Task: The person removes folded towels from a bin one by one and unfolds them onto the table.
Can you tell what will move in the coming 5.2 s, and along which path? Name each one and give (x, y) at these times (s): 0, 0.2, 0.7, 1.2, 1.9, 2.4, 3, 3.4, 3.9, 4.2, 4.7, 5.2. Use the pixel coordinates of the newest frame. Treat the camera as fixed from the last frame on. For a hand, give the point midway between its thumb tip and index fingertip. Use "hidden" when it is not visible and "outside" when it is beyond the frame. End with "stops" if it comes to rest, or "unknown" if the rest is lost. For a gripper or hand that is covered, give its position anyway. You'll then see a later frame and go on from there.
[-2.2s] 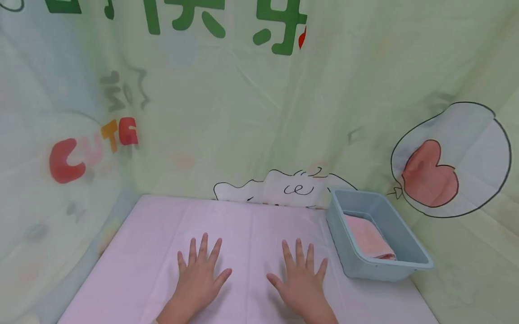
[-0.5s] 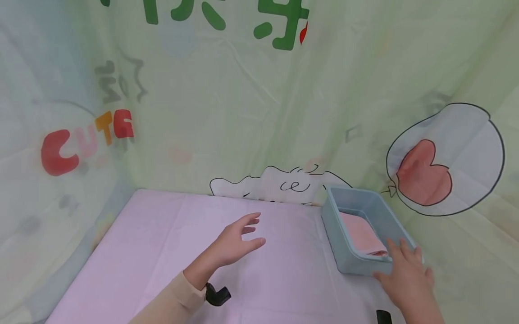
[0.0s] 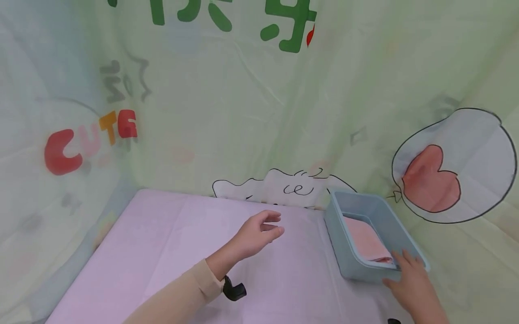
light blue plastic bin: (373, 237) (373, 237) (372, 238) (371, 241) (368, 246) (360, 252) (353, 259) (348, 264) (342, 268) stops
left hand: (295, 222) (297, 217) (307, 212) (329, 214) (337, 216) (341, 216) (349, 213) (350, 214) (347, 216) (347, 222) (342, 227) (338, 233)
right hand: (400, 266) (402, 268) (401, 273) (394, 276) (393, 284) (388, 294) (383, 305) (380, 312) (374, 319) stops

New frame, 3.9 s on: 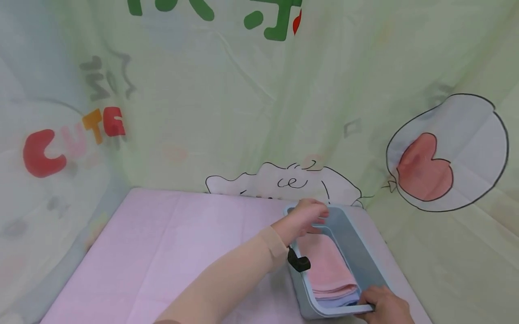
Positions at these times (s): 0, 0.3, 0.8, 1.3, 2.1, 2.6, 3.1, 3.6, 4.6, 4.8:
pink towel: (327, 264) (327, 264) (327, 264) (327, 264) (327, 264) (327, 264) (323, 257) (324, 251) (323, 245) (323, 242)
left hand: (340, 209) (340, 215) (335, 220) (332, 226) (328, 236) (324, 237) (322, 241) (333, 236) (346, 229) (349, 228)

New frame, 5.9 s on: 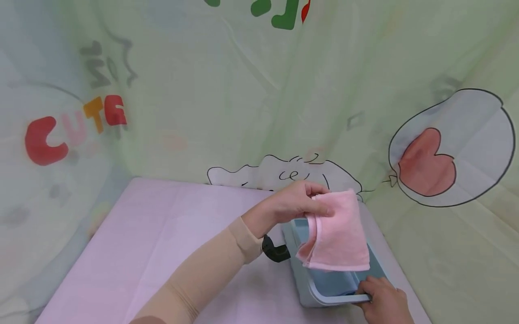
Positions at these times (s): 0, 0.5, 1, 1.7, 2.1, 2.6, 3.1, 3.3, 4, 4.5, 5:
light blue plastic bin: (334, 252) (338, 252) (343, 250) (347, 244) (348, 242) (353, 239) (356, 235) (358, 234) (359, 230) stops
pink towel: (336, 232) (323, 233) (302, 236) (277, 255) (264, 268) (257, 285) (250, 290) (245, 289) (238, 283) (236, 281) (235, 279)
left hand: (345, 210) (331, 211) (310, 216) (283, 237) (272, 250) (264, 264) (258, 269) (254, 269) (244, 259) (242, 253) (241, 250)
right hand: (368, 300) (369, 297) (371, 295) (376, 290) (378, 288) (381, 282) (384, 277) (384, 276) (387, 272) (390, 270) (391, 266)

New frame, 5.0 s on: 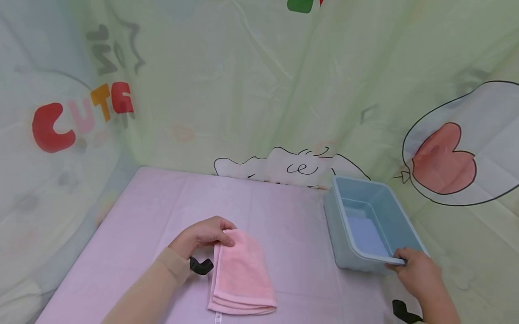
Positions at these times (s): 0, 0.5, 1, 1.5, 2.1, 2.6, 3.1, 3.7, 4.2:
pink towel: (242, 273) (239, 270) (234, 262) (230, 253) (228, 247) (227, 243) stops
left hand: (248, 243) (247, 239) (240, 231) (236, 224) (234, 219) (235, 211) (230, 205) (214, 213) (214, 233)
right hand: (401, 265) (402, 258) (403, 252) (403, 251) (386, 232) (345, 214) (304, 201) (272, 198) (245, 207)

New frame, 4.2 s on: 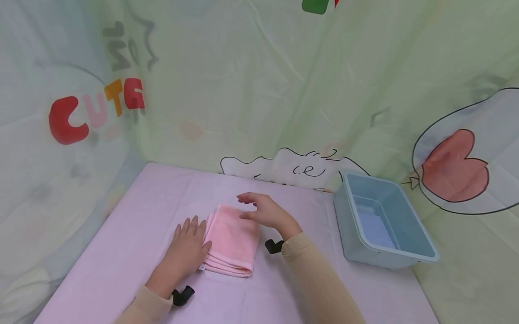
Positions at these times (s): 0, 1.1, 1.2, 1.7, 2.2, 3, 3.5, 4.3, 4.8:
pink towel: (232, 241) (228, 242) (228, 242) (229, 241) (231, 240) (235, 242) (240, 243) (244, 243) (249, 244)
left hand: (219, 231) (218, 264) (219, 267) (225, 277) stops
right hand: (251, 206) (235, 210) (236, 212) (239, 210) (244, 206) (264, 210) (285, 214) (298, 229) (313, 236)

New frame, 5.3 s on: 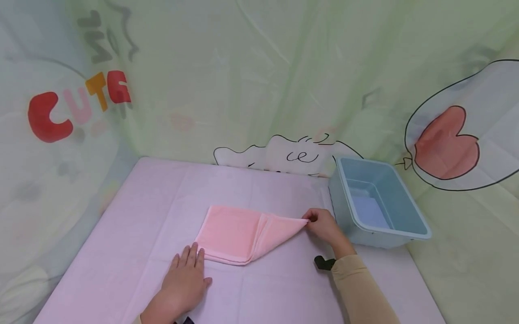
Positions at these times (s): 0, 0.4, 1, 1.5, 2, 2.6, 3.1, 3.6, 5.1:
pink towel: (247, 234) (246, 234) (245, 234) (245, 234) (244, 233) (245, 231) (245, 229) (245, 229) (235, 236)
right hand: (316, 222) (318, 224) (302, 209) (288, 211) (288, 215) (290, 219) (292, 224) (292, 232) (266, 254)

